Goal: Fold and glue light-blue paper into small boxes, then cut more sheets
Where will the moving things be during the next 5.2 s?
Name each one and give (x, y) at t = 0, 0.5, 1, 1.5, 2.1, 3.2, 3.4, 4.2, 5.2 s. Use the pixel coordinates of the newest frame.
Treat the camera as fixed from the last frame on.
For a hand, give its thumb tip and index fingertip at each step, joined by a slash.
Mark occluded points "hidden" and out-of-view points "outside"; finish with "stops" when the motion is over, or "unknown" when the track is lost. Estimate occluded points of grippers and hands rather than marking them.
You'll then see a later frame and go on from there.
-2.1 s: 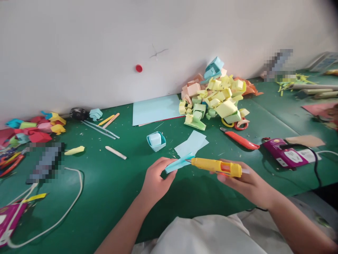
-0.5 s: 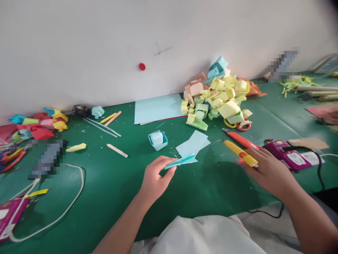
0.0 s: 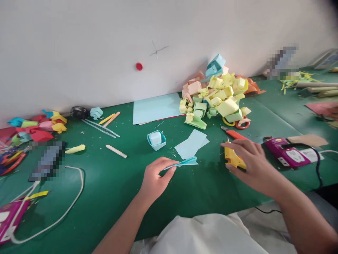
folded light-blue paper strip: (182, 163) (181, 166) (181, 169) (181, 171) (183, 184) (181, 169) (180, 166) (160, 126) (154, 144)
small light-blue paper box: (156, 140) (156, 140) (156, 140) (156, 140) (156, 140) (156, 140) (156, 140) (156, 140) (156, 147)
left hand: (174, 166)/(179, 165) (174, 167)/(181, 165) (176, 170)/(184, 169) (179, 175)/(184, 172) (183, 189)/(183, 186) (173, 168)/(177, 166) (172, 166)/(175, 167) (156, 142)/(153, 135) (158, 147)/(155, 141)
right hand: (228, 163)/(222, 146) (195, 168)/(182, 165) (194, 166)/(185, 170) (193, 165)/(187, 170) (190, 172)/(188, 182) (188, 168)/(184, 168) (187, 166)/(183, 166) (170, 129)/(164, 129) (165, 140)/(156, 144)

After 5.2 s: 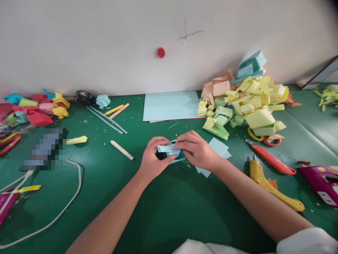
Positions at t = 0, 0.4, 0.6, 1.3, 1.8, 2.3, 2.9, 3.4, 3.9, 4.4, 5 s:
folded light-blue paper strip: (170, 150) (171, 150) (170, 150) (179, 156) (187, 163) (192, 161) (192, 164) (194, 170) (195, 174) (196, 175) (192, 172)
small light-blue paper box: (171, 154) (172, 154) (171, 154) (172, 146) (183, 152) (185, 153) (189, 153) (188, 152) (187, 154) (188, 153) (191, 152)
left hand: (175, 154)/(171, 146) (175, 155)/(171, 146) (175, 155)/(171, 146) (178, 159)/(176, 150) (187, 170)/(185, 155) (188, 163)/(189, 154) (189, 164)/(188, 159) (189, 171)/(193, 170) (186, 175)/(194, 180) (187, 174)/(192, 174) (180, 169)/(183, 162)
right hand: (184, 147)/(174, 150) (186, 147)/(175, 150) (185, 148)/(175, 151) (199, 147)/(193, 147) (200, 155)/(202, 161) (200, 157)/(200, 159) (200, 162)/(198, 160) (204, 171)/(203, 170) (203, 174)/(205, 175) (202, 176)/(203, 177) (202, 175)/(200, 176)

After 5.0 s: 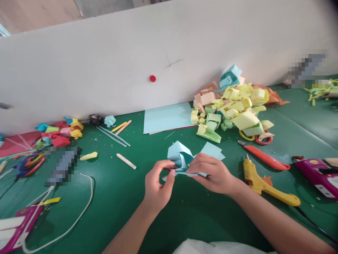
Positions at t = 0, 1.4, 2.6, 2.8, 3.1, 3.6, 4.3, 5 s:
folded light-blue paper strip: (182, 173) (183, 170) (181, 171) (180, 169) (181, 168) (184, 165) (180, 165) (186, 160)
small light-blue paper box: (180, 156) (177, 155) (174, 155) (174, 155) (176, 155) (175, 151) (171, 152) (182, 151)
left hand: (172, 171)/(174, 165) (176, 171)/(181, 168) (172, 170)/(177, 170) (172, 170)/(176, 169) (173, 171)/(178, 171) (177, 167)/(181, 165) (173, 170)/(176, 164) (179, 165)/(175, 148)
right hand: (191, 175)/(188, 175) (190, 172)/(188, 172) (186, 170)/(184, 172) (185, 170)/(184, 171) (187, 171)/(185, 172) (189, 164)/(185, 163) (188, 164)/(186, 164) (193, 160)/(193, 157)

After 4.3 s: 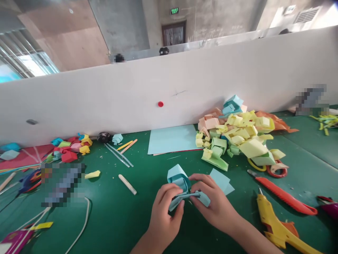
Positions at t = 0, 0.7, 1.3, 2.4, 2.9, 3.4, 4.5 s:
folded light-blue paper strip: (188, 195) (195, 189) (198, 202) (196, 198) (181, 199) (185, 196) (218, 165)
small light-blue paper box: (178, 179) (190, 178) (188, 189) (185, 191) (189, 197) (193, 193) (226, 158)
left hand: (180, 199)/(184, 193) (187, 195)/(182, 174) (185, 202)/(183, 194) (189, 205)/(179, 176) (189, 206)/(179, 174) (189, 206)/(180, 173) (206, 179)/(206, 158)
right hand: (196, 195)/(195, 195) (202, 190)/(203, 187) (205, 203)/(206, 198) (196, 195)/(195, 192) (196, 213)/(202, 174) (193, 209)/(199, 175) (230, 172)/(227, 134)

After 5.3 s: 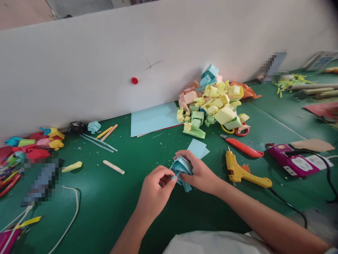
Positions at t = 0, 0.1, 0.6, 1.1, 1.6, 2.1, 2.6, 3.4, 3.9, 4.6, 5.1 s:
folded light-blue paper strip: (181, 181) (180, 180) (179, 180) (178, 177) (170, 173) (171, 170) (177, 175) (175, 174) (172, 175) (174, 177) (172, 170)
small light-blue paper box: (182, 169) (181, 168) (181, 169) (181, 168) (169, 169) (171, 164) (172, 168) (172, 171) (172, 166) stops
left hand: (174, 177)/(176, 180) (174, 177)/(176, 180) (174, 177)/(171, 188) (173, 172)/(171, 179) (166, 174)/(163, 175) (169, 175)/(164, 170) (172, 176)/(176, 171) (168, 181)/(174, 170) (167, 179)/(165, 174) (169, 180)/(163, 180) (168, 174)/(164, 158)
right hand: (181, 175)/(176, 156) (182, 175)/(176, 156) (182, 177)/(175, 157) (178, 177)/(174, 155) (181, 171)/(185, 178) (177, 183)/(178, 176) (182, 176)/(181, 179) (177, 173)/(180, 175) (178, 174)/(177, 176) (178, 176)/(177, 177) (181, 168)/(180, 168)

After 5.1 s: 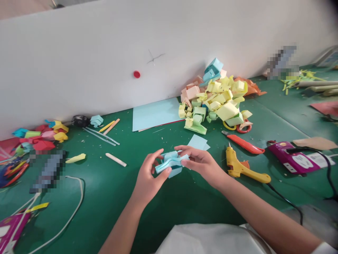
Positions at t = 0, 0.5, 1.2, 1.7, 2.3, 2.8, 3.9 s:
folded light-blue paper strip: (172, 163) (176, 168) (197, 127) (216, 72) (218, 82) stops
small light-blue paper box: (171, 161) (177, 162) (204, 118) (221, 67) (223, 77) stops
large light-blue paper sheet: (156, 114) (156, 114) (156, 114) (156, 114) (156, 114) (155, 111) (147, 110)
left hand: (167, 167)/(164, 151) (172, 167)/(172, 155) (163, 169)/(162, 153) (157, 162)/(159, 155) (153, 160)/(156, 155) (152, 128)/(151, 121) (116, 127)/(121, 126)
right hand: (181, 161)/(180, 161) (181, 174)/(179, 149) (212, 120)/(222, 97) (223, 71)/(220, 53) (227, 84)/(228, 70) (196, 183)/(183, 164) (197, 175)/(190, 165)

